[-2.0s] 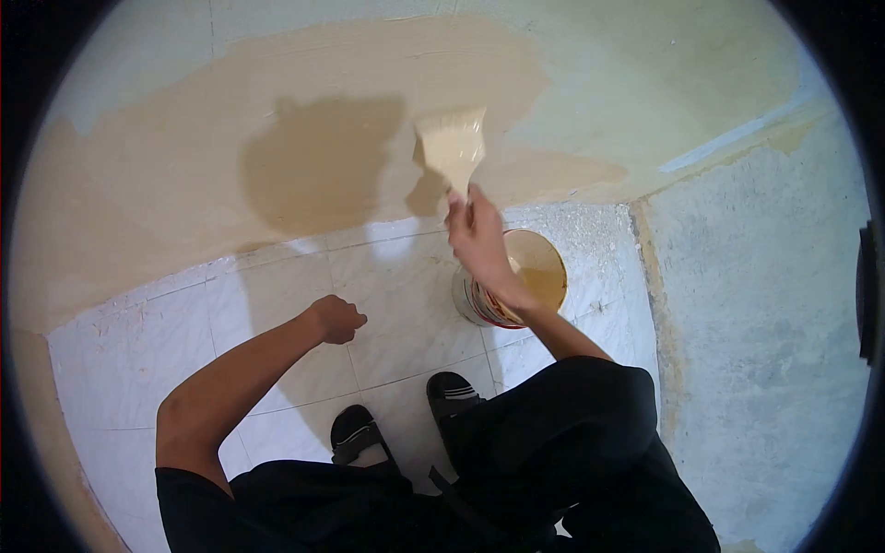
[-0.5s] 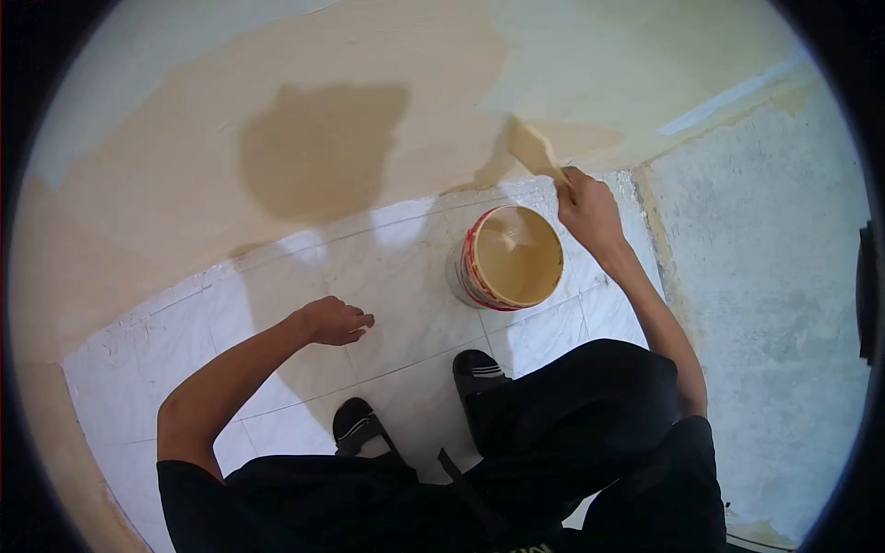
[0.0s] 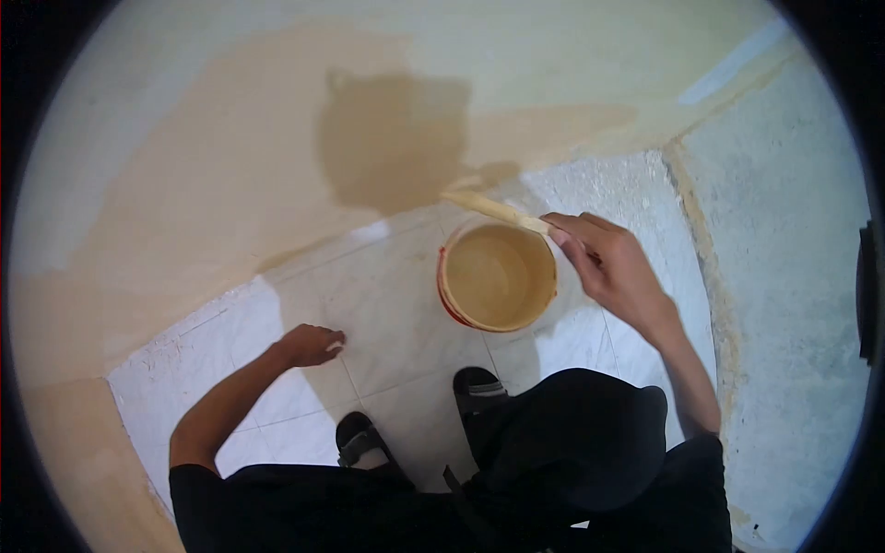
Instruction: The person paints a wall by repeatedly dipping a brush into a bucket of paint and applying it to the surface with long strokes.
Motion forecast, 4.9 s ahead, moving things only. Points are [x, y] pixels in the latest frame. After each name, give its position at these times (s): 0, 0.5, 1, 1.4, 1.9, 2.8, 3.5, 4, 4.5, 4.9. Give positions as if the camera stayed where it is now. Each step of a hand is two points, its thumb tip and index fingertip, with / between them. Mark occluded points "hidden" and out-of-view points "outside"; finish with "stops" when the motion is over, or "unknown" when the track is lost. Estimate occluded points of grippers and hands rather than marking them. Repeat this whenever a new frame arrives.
wide paint brush: [498, 210] [503, 272] [498, 276] [504, 276] [536, 285] [529, 243] [468, 118] [468, 109] [517, 104] [437, 110]
left hand: [336, 353]/[338, 341] [373, 314]/[370, 309] [404, 320]/[405, 315] [408, 309]/[407, 303] [379, 319]/[378, 315] [378, 335]/[377, 326] [389, 322]/[388, 313] [379, 319]/[381, 314] stops
right hand: [561, 244]/[553, 228] [542, 265]/[531, 262] [533, 270]/[527, 267] [545, 276]/[531, 266] [573, 309]/[554, 315] [565, 283]/[569, 293] [522, 143]/[535, 138] [521, 138]/[534, 132] [564, 146]/[572, 141] [487, 148]/[495, 139]

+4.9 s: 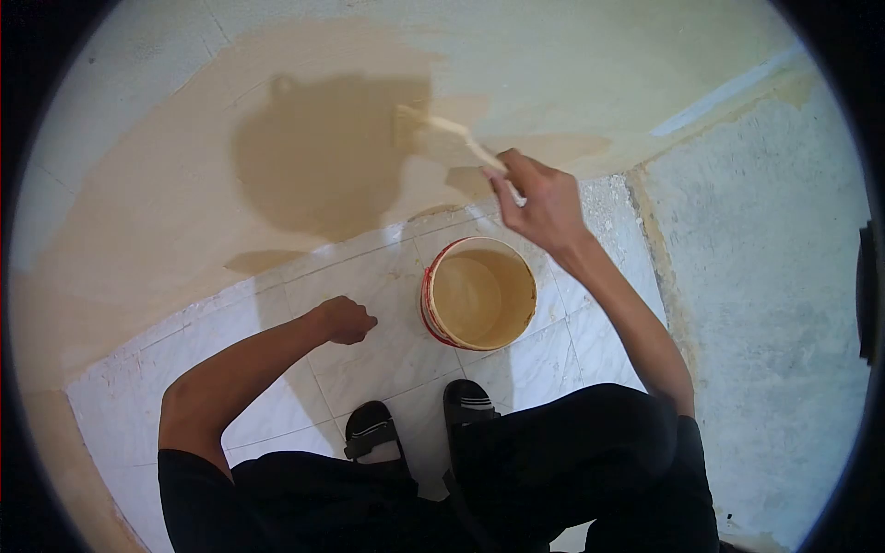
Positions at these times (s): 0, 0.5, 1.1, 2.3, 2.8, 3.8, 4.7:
wide paint brush: [451, 131] [521, 163] [572, 161] [432, 176] [627, 165] [595, 155] [652, 165]
left hand: [360, 334]/[358, 329] [360, 337]/[357, 331] [359, 340]/[354, 332] [377, 331]/[374, 324] [373, 325]/[371, 317] [354, 347]/[345, 340] [364, 344]/[358, 339]
right hand: [496, 174]/[503, 166] [556, 208]/[559, 204] [594, 201]/[598, 205] [492, 226]/[492, 212] [633, 194]/[634, 195] [590, 201]/[589, 189] [642, 194]/[643, 190]

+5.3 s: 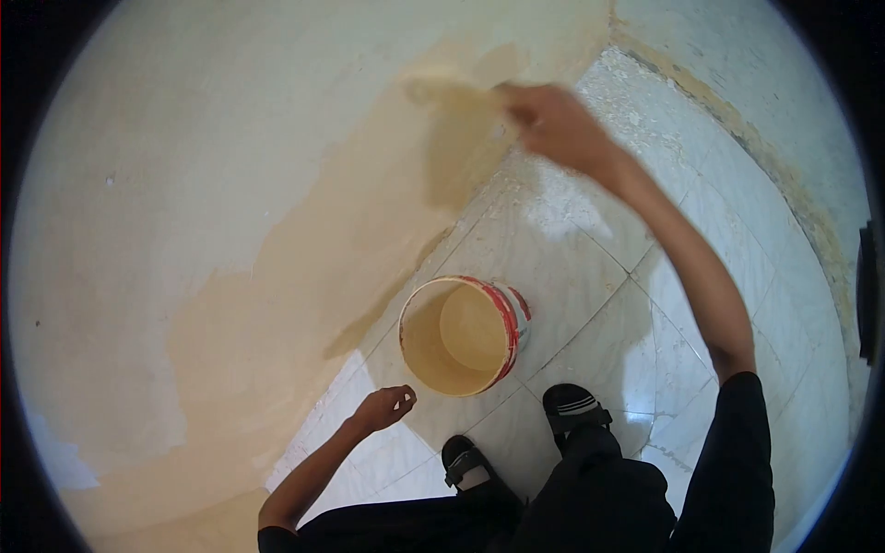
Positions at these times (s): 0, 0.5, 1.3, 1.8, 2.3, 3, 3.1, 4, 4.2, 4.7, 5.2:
wide paint brush: [454, 93] [403, 159] [428, 365] [424, 335] [432, 332] [451, 337] [450, 339] [457, 338] [455, 340] [448, 348] [439, 342]
left hand: [413, 402]/[411, 398] [402, 426]/[402, 422] [438, 389]/[424, 381] [452, 395]/[449, 383] [445, 387]/[444, 376] [443, 390]/[443, 382] [443, 391]/[442, 382] [441, 389]/[442, 379] [437, 392]/[437, 383] [440, 388]/[440, 379] [439, 386]/[441, 377]
right hand: [519, 119]/[495, 101] [450, 224]/[441, 174] [474, 353]/[465, 350] [449, 317]/[440, 315] [460, 313]/[446, 311] [478, 321]/[466, 321] [477, 323]/[465, 322] [473, 321]/[464, 315] [470, 323]/[462, 319] [464, 340]/[467, 332] [457, 333]/[455, 321]

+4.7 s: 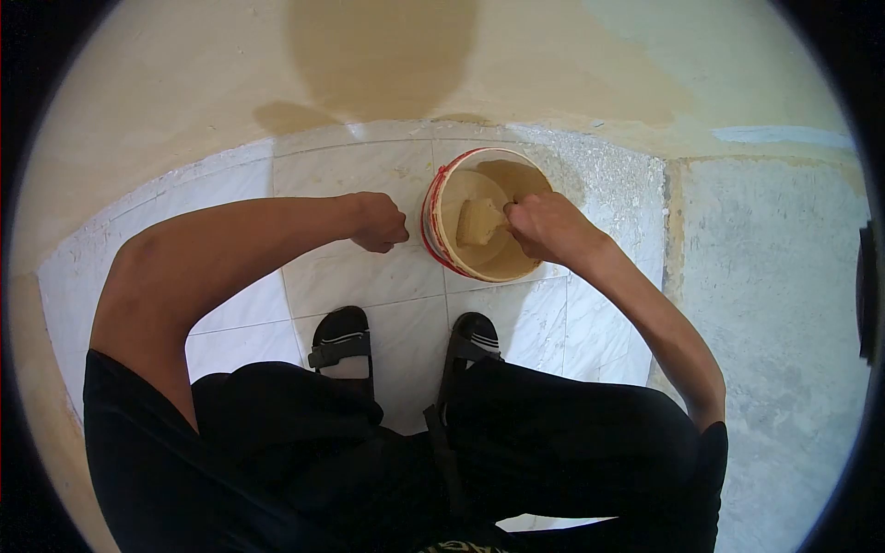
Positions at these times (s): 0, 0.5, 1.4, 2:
wide paint brush: [483, 220] [508, 212] [556, 248] [548, 237]
left hand: [386, 247]/[384, 237] [387, 244]/[387, 235] [392, 241]/[393, 235] [341, 237]/[340, 231]
right hand: [517, 228]/[523, 224] [555, 225]/[556, 214] [564, 290]/[560, 315] [583, 272]/[567, 311]

